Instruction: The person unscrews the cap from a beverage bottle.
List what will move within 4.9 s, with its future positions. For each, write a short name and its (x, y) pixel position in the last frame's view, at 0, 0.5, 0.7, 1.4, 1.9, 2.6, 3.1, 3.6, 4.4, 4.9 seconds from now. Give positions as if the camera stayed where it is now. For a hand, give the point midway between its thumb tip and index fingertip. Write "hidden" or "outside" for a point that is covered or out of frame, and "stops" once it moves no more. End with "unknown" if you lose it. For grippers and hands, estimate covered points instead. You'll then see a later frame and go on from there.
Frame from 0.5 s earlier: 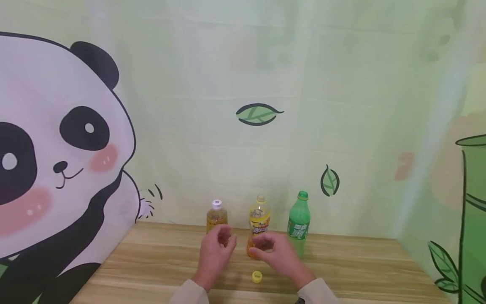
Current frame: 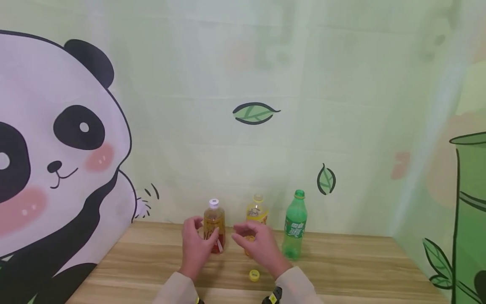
left hand: (211, 218) (212, 215) (214, 214) (216, 212) (218, 215) (218, 215) (218, 216) (218, 217) (219, 214) (230, 215)
right hand: (230, 225) (216, 208) (211, 202) (212, 195) (211, 198) (211, 199) (212, 199) (211, 199) (210, 195) (217, 193)

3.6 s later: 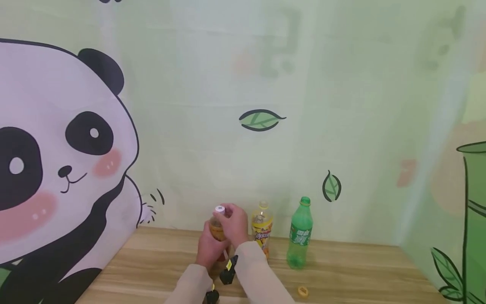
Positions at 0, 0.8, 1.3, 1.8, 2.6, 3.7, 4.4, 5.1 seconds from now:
amber tea bottle with red label: (219, 234) (219, 233) (229, 236) (249, 250) (268, 272) stops
white bottle cap: (219, 209) (218, 205) (228, 204) (251, 216) (270, 236) stops
left hand: (223, 222) (224, 220) (234, 220) (253, 234) (274, 255) stops
right hand: (216, 204) (215, 200) (223, 199) (243, 211) (259, 231) stops

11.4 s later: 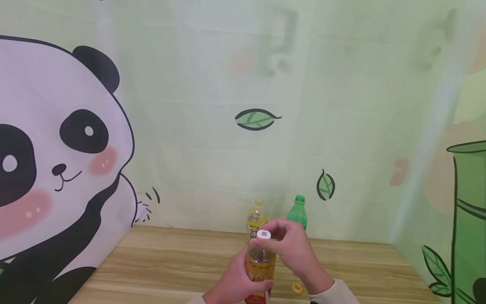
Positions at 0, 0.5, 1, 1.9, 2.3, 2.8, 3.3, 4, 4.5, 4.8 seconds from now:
right hand: (253, 230) (251, 228) (253, 224) (252, 226) (252, 225) (252, 221) (254, 226) (253, 225) (253, 218) (254, 222)

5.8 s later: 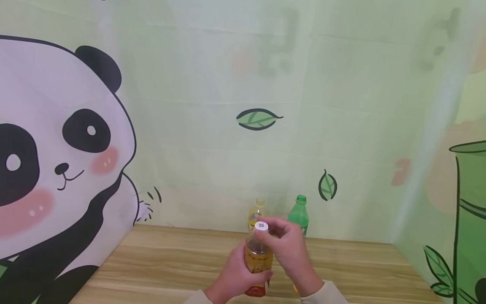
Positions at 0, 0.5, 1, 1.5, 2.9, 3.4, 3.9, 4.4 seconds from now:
amber tea bottle with red label: (258, 261) (259, 261) (259, 262) (258, 262) (259, 262) (250, 259) (233, 246) (224, 233)
white bottle cap: (261, 226) (262, 227) (263, 227) (261, 226) (263, 226) (262, 225) (250, 240) (234, 257)
left hand: (265, 247) (265, 247) (266, 249) (265, 247) (266, 248) (256, 246) (239, 232) (229, 221)
right hand: (252, 220) (253, 218) (254, 222) (251, 220) (254, 220) (253, 219) (243, 234) (229, 249)

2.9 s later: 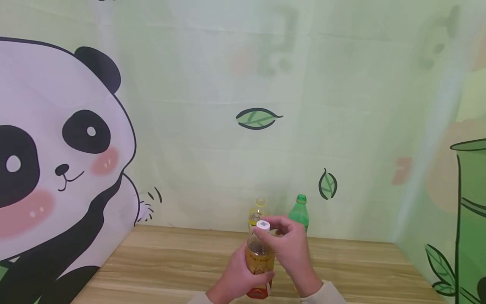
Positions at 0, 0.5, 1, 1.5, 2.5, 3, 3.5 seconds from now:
amber tea bottle with red label: (260, 262) (251, 259) (234, 246) (225, 233) stops
white bottle cap: (263, 225) (262, 225) (250, 240) (235, 257) (216, 276) stops
left hand: (266, 248) (257, 245) (239, 232) (229, 221) stops
right hand: (254, 220) (253, 219) (243, 233) (229, 248) (214, 269) stops

